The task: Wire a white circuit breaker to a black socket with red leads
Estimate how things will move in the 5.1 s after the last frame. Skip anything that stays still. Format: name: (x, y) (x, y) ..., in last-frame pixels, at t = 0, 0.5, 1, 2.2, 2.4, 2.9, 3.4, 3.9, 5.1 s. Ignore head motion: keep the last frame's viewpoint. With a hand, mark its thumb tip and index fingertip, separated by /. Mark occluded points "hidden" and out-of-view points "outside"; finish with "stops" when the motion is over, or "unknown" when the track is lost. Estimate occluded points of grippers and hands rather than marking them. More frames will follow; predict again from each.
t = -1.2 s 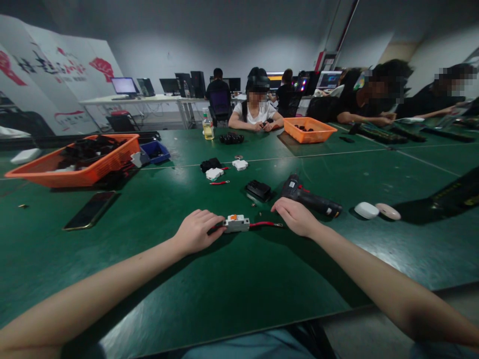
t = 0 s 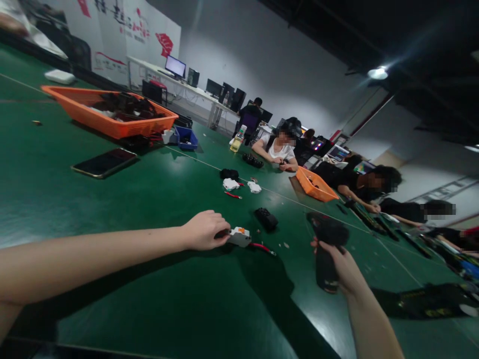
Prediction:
black cordless drill: (327, 244) (335, 266) (329, 263) (330, 261) (339, 246) (309, 237) (306, 237) (310, 247) (310, 247)
right hand: (319, 239)/(315, 240) (330, 260)/(311, 268) (320, 258)/(306, 266) (322, 254)/(309, 260) (333, 239)/(316, 243) (305, 242)/(312, 245) (306, 247)/(314, 243) (276, 256)/(277, 244) (274, 253)/(272, 252)

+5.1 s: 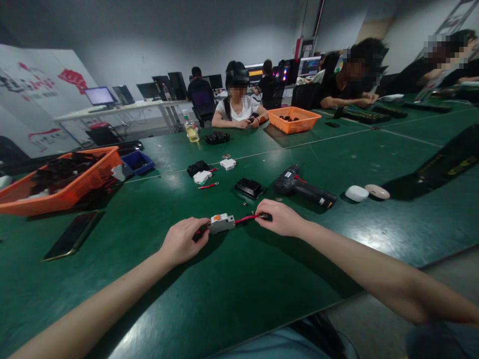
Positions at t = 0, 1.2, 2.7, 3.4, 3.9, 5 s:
white circuit breaker with red leads: (222, 223) (229, 220) (200, 230) stops
black socket: (249, 188) (249, 188) (249, 188) (249, 188) (249, 188) (253, 201)
left hand: (208, 231)/(210, 223) (241, 226)/(241, 216) (210, 231)/(214, 229) stops
right hand: (258, 219)/(256, 219) (260, 219)/(257, 217) (250, 219)/(243, 211) (261, 212)/(260, 205) (257, 210)/(254, 195) (257, 210)/(261, 204)

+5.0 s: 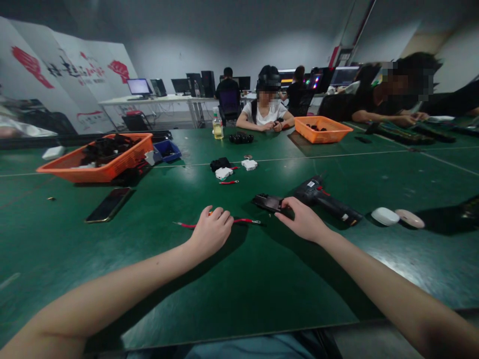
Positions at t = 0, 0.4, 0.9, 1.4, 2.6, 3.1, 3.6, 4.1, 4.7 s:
white circuit breaker with red leads: (219, 221) (217, 221) (216, 220) (213, 216) (211, 218) (211, 217) (211, 217) (211, 216) (206, 216)
black socket: (271, 204) (272, 205) (271, 207) (279, 213) (282, 223) (278, 222) (270, 220) (267, 221) (257, 223)
left hand: (230, 225)/(230, 222) (228, 223)/(229, 220) (229, 222)/(230, 220) (224, 219)/(226, 217) (223, 219)/(224, 218) (224, 219)/(225, 218) (224, 218)/(224, 217) (224, 218)/(224, 218) (220, 219)/(219, 218)
right hand: (278, 213)/(281, 208) (277, 212)/(280, 206) (280, 209)/(281, 205) (290, 199)/(292, 209) (286, 208)/(300, 226) (279, 228)/(274, 209) (269, 228)/(266, 212) (265, 227)/(264, 212) (256, 229)/(254, 213)

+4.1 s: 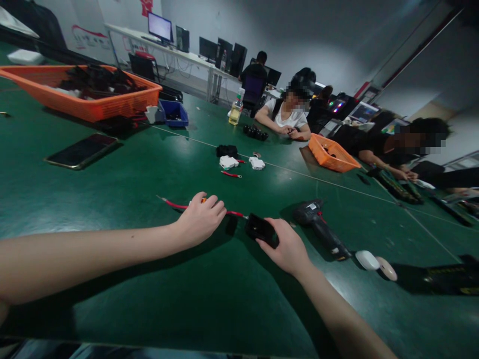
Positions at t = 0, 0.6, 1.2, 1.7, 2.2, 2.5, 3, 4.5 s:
white circuit breaker with red leads: (206, 207) (201, 206) (176, 205) stops
black socket: (262, 230) (252, 230) (240, 228) (239, 227) stops
left hand: (220, 214)/(219, 213) (215, 214)/(214, 212) (196, 213)/(196, 212) stops
right hand: (260, 238)/(264, 222) (251, 238)/(253, 220) (247, 240)/(246, 216) (242, 240)/(243, 217) (244, 240)/(244, 218) (265, 221)/(267, 218) (281, 219)/(283, 221) (269, 219)/(272, 220)

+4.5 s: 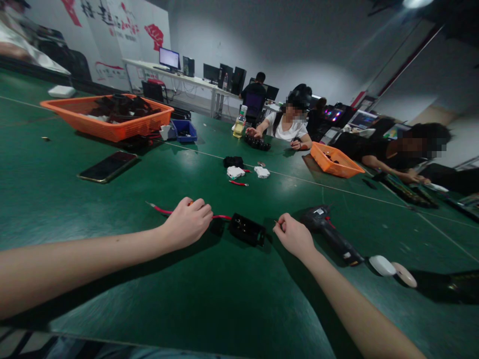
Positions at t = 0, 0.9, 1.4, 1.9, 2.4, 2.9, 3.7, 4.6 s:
right hand: (277, 224)/(281, 225) (278, 224)/(281, 226) (278, 224)/(280, 225) (278, 223)/(280, 225) (279, 222)/(279, 226) (273, 226)/(271, 222) (275, 231)/(273, 233) (278, 231)/(275, 234)

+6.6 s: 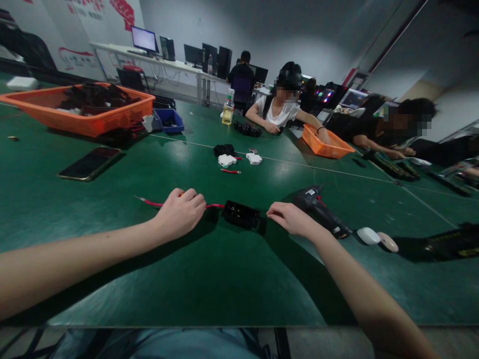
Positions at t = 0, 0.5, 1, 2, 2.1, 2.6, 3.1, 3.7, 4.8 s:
right hand: (270, 213)/(269, 217) (270, 212)/(269, 216) (272, 209)/(272, 213) (271, 216)/(271, 218) (272, 234)/(271, 235) (288, 281)/(285, 280) (235, 193)/(235, 189) (234, 207)/(232, 206) (245, 196)/(244, 197)

